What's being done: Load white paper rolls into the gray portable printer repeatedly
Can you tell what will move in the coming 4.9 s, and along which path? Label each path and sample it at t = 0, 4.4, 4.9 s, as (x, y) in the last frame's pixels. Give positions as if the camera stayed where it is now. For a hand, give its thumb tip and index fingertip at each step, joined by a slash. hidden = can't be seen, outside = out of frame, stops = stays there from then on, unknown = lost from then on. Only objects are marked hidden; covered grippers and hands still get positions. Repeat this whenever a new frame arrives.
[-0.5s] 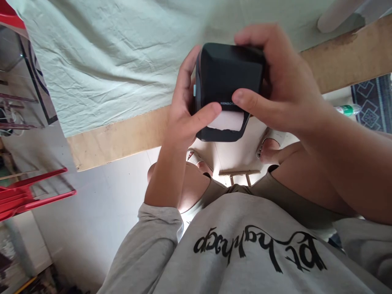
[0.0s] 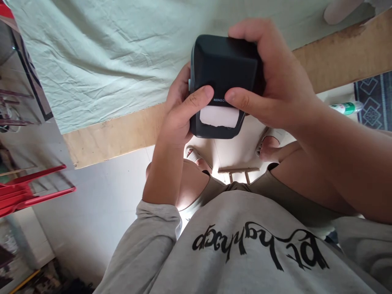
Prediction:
white paper roll with narrow core: (219, 115) hidden (298, 17)
white paper roll with wide core: (340, 11) (242, 51) (226, 83)
left hand: (212, 84)/(217, 65) (203, 66)/(223, 65) (198, 69)/(216, 57)
right hand: (230, 97)/(229, 41) (246, 71)/(249, 23) (231, 103)/(234, 95)

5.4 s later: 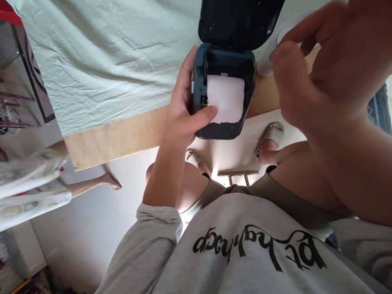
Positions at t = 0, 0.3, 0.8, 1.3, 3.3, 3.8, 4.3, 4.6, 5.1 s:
white paper roll with narrow core: (272, 56) (272, 56) (272, 56) (272, 56) (272, 56) (272, 56) (272, 56) (281, 42) (278, 53)
white paper roll with wide core: (225, 94) (227, 114) (223, 118) (226, 116) hidden hidden hidden hidden (374, 11)
left hand: (218, 107)/(210, 49) (218, 106)/(208, 49) (215, 93)/(215, 65) (193, 84)/(207, 90) (207, 79)/(217, 68) (206, 78)/(216, 63) (204, 76)/(215, 69) (207, 73)/(220, 67) (207, 77)/(216, 69)

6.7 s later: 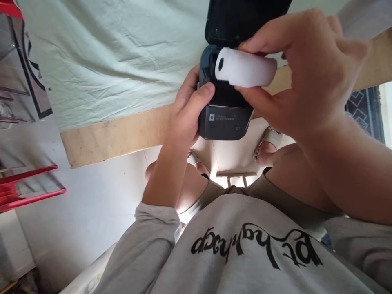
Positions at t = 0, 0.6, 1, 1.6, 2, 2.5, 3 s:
gray portable printer: (225, 94) (229, 94) (233, 92) (230, 92) (228, 84) (228, 85) (231, 89)
white paper roll with narrow core: (245, 69) (232, 95) (234, 106) (227, 118) (227, 109) (222, 112) (236, 82)
left hand: (211, 76)/(219, 66) (225, 102)/(216, 52) (226, 111)/(216, 50) (216, 80)/(224, 57) (195, 65)/(224, 67) (196, 69)/(213, 80) (213, 74)/(224, 74)
right hand: (253, 82)/(248, 52) (257, 106)/(253, 90) unknown

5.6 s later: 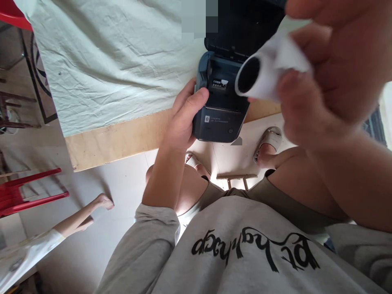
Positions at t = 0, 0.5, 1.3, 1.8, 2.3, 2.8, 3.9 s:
white paper roll with wide core: (269, 72) (229, 88) (229, 75) (214, 101) (222, 104) (219, 123) (223, 91)
left hand: (205, 81)/(217, 82) (206, 84)/(216, 83) (204, 83)/(215, 81) (209, 103)/(205, 62) (217, 118)/(205, 57) (212, 98)/(213, 80) (203, 86)/(212, 71)
right hand: (277, 88)/(286, 14) (243, 95)/(239, 87) (229, 83)/(248, 68) (223, 127)/(229, 107) unknown

